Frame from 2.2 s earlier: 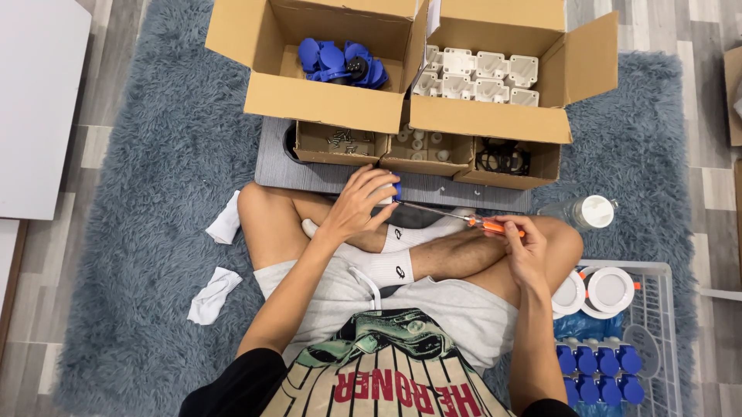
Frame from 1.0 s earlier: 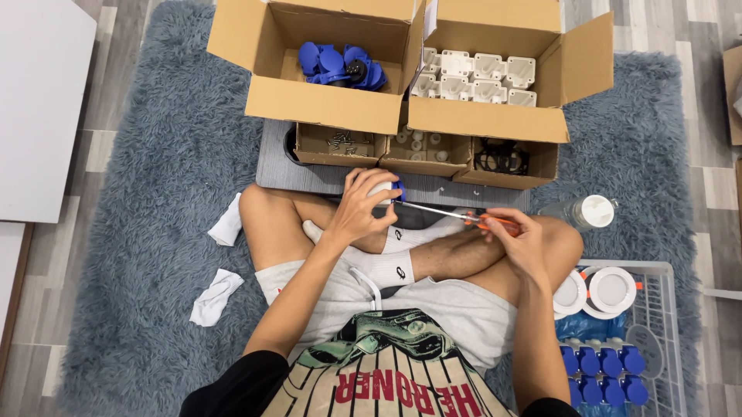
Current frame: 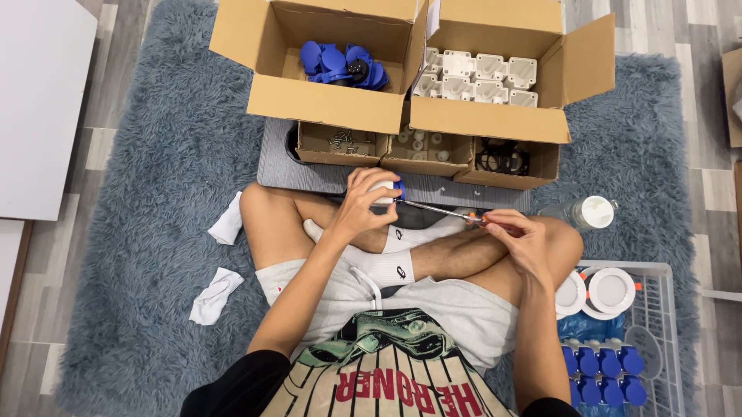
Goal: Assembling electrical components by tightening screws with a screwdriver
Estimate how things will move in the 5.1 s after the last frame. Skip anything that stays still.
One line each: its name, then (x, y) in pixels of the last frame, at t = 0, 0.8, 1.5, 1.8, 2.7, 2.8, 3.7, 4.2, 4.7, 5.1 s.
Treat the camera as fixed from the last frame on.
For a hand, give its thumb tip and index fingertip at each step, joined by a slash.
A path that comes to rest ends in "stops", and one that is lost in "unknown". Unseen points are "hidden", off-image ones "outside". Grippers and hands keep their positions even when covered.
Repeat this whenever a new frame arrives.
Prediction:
orange-handled screwdriver: (460, 215) (461, 214) (461, 216) (460, 214) (460, 219) (460, 219) (438, 233) (422, 220) (407, 228) (408, 230)
left hand: (395, 204)/(399, 195) (394, 205)/(400, 194) (398, 204)/(400, 195) (394, 205)/(399, 195) (402, 206)/(405, 189) (404, 207)/(408, 191) (343, 157)/(357, 145) (365, 171)/(372, 167) (390, 207)/(410, 185) (395, 210)/(405, 186)
right hand: (486, 227)/(488, 218) (483, 224)/(486, 210) (484, 223)/(484, 211) (484, 220)/(485, 210) (494, 217)/(489, 215) (493, 217)/(488, 215) (443, 231)/(440, 227) (422, 229)/(418, 221) (407, 255)/(405, 242) (409, 253)/(406, 242)

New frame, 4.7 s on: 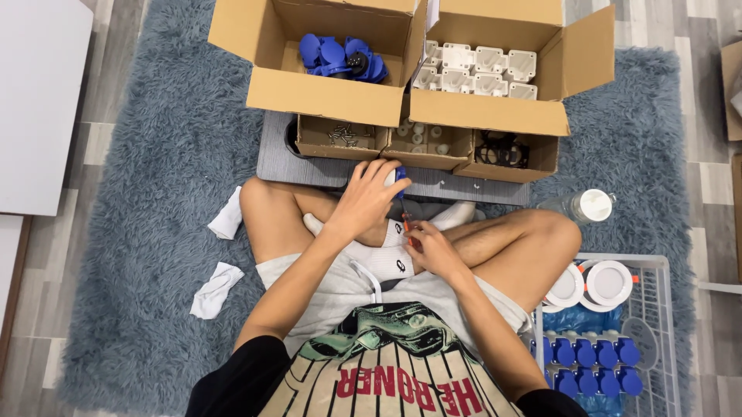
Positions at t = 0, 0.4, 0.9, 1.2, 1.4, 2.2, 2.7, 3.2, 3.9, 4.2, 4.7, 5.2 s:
blue flip-lid socket with black back: (400, 181) (396, 185) (388, 183) (392, 222) (403, 241) (387, 237) (392, 268) (446, 387) (362, 357) (370, 366) (383, 360) (355, 243)
left hand: (389, 202)/(409, 179) (394, 205)/(405, 180) (393, 201)/(401, 181) (400, 241)/(401, 222) (411, 261)/(408, 242) (397, 257)/(382, 236) (400, 282)/(400, 262) (450, 412)/(471, 413) (349, 388)/(372, 392) (358, 396)/(362, 394) (379, 394)/(386, 393) (377, 251)/(383, 240)
right hand: (407, 250)/(404, 237) (409, 248)/(406, 237) (410, 246)/(406, 235) (422, 230)/(418, 221) (421, 230)/(417, 218) (502, 193)/(493, 188) (532, 172)/(535, 158) (419, 244)/(413, 236) (393, 244)/(402, 226) (391, 238)/(401, 219) (400, 224)/(408, 205) (422, 235)/(429, 223)

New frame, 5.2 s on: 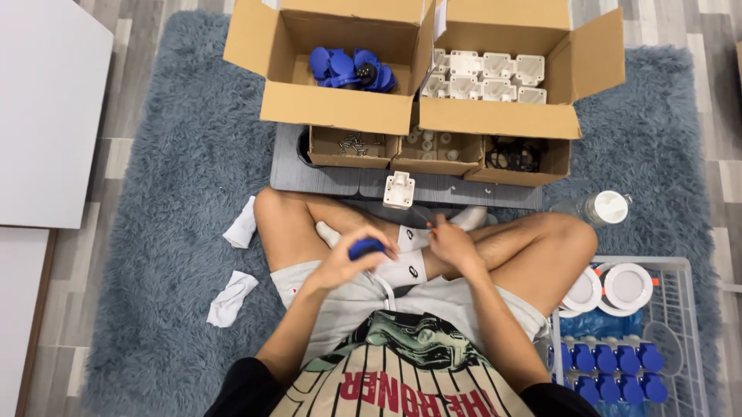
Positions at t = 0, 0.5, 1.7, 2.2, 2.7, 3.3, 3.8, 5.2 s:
orange-handled screwdriver: (430, 224) (443, 259) (432, 249) (420, 252) (412, 256) (413, 258) (411, 262) (471, 349)
blue flip-lid socket with black back: (366, 248) (342, 225) (367, 224) (363, 222) (357, 222) (355, 219) (358, 218) (355, 227)
left hand: (388, 256)/(394, 244) (336, 215)/(347, 208) (383, 212)/(380, 215) (379, 207)/(374, 220) (372, 205)/(369, 218) (373, 206)/(367, 218) (374, 204)/(369, 219) (371, 219)/(366, 224)
right hand: (432, 237)/(439, 225) (466, 285)/(459, 265) (456, 267)/(456, 249) (440, 271)/(440, 255) (434, 275)/(428, 264) (427, 273)/(428, 261) (424, 279)/(421, 267) (504, 382)/(486, 359)

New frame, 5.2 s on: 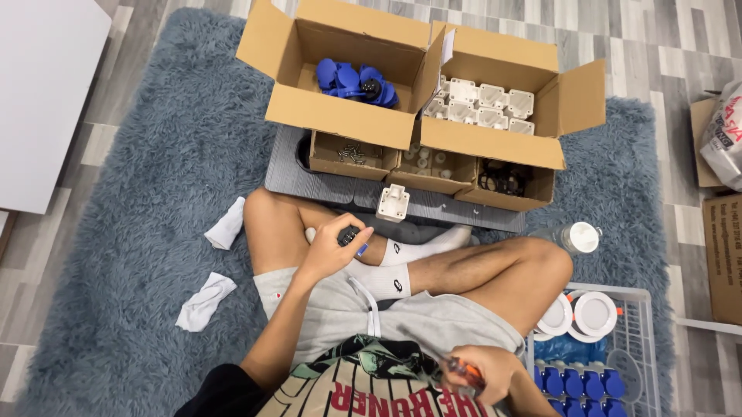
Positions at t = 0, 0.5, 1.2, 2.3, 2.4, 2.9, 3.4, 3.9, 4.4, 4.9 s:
orange-handled screwdriver: (457, 367) outside outside outside outside outside (379, 378) (391, 374) outside outside
blue flip-lid socket with black back: (351, 239) (350, 244) (342, 293) (334, 296) (332, 291) (326, 277) (312, 258) (359, 263) (376, 271) (387, 291)
left hand: (368, 232)/(362, 237) (366, 243)/(365, 239) (343, 280)/(358, 277) (356, 280)/(349, 291) (352, 277)/(346, 288) (344, 263)/(339, 273) (340, 271)/(324, 239) (354, 245)/(373, 245) (367, 248)/(390, 256) (376, 254)/(395, 267)
right hand: (484, 403)/(468, 380) outside/(496, 411) (429, 376)/(416, 375) (415, 352)/(399, 345) (406, 348)/(405, 328) (399, 341)/(390, 332) (404, 316)/(398, 300) (399, 323)/(393, 308) (382, 307)/(395, 260) (374, 319)/(385, 279)

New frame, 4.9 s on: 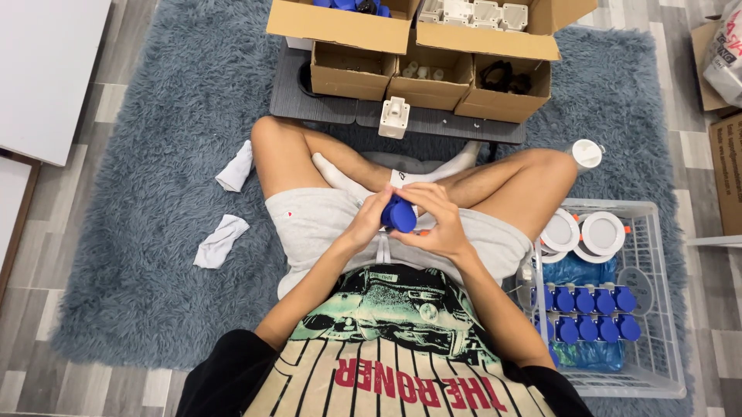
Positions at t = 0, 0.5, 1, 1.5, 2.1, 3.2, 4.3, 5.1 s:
blue flip-lid socket with black back: (399, 214) (396, 222) (400, 207) (399, 200) stops
left hand: (386, 186)/(405, 200) (393, 195)/(407, 233) (395, 202)/(403, 178) (408, 218)/(400, 184) (400, 210)/(397, 177) (401, 214)/(399, 181) stops
right hand: (389, 234)/(397, 191) (426, 212)/(405, 201) (388, 221)/(407, 185) (407, 206)/(408, 184) (403, 215)/(409, 177) (406, 203)/(406, 177) stops

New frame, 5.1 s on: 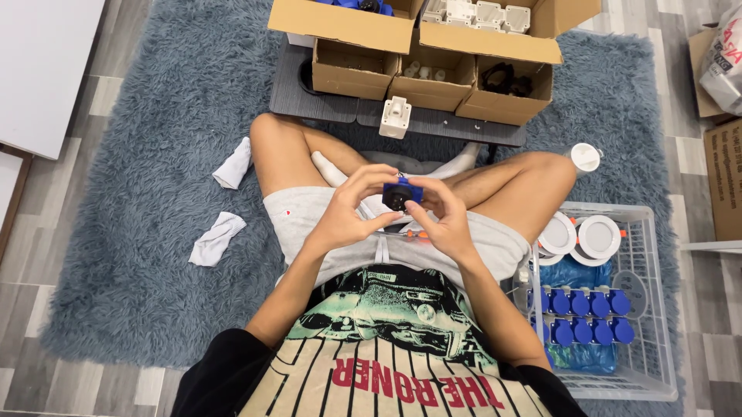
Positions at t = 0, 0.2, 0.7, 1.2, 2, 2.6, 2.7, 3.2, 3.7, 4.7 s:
blue flip-lid socket with black back: (401, 196) (397, 189) (401, 192) (397, 193) (396, 189) (401, 194) (401, 193) (400, 193) (399, 190) (388, 160)
left hand: (401, 216)/(400, 179) (396, 200)/(398, 173) (398, 208)/(399, 176) (394, 200)/(394, 172) (395, 203)/(393, 172) (402, 212)/(396, 173) (401, 214)/(394, 170) (398, 206)/(398, 179) (400, 213)/(399, 169) (382, 168)/(389, 150)
right hand: (406, 203)/(409, 178) (403, 208)/(406, 186) (414, 197)/(409, 172) (401, 210)/(405, 181) (402, 206)/(404, 183) (406, 204)/(410, 174) (405, 204)/(411, 173) (409, 199)/(406, 170) (401, 210)/(412, 174) (430, 187)/(460, 209)

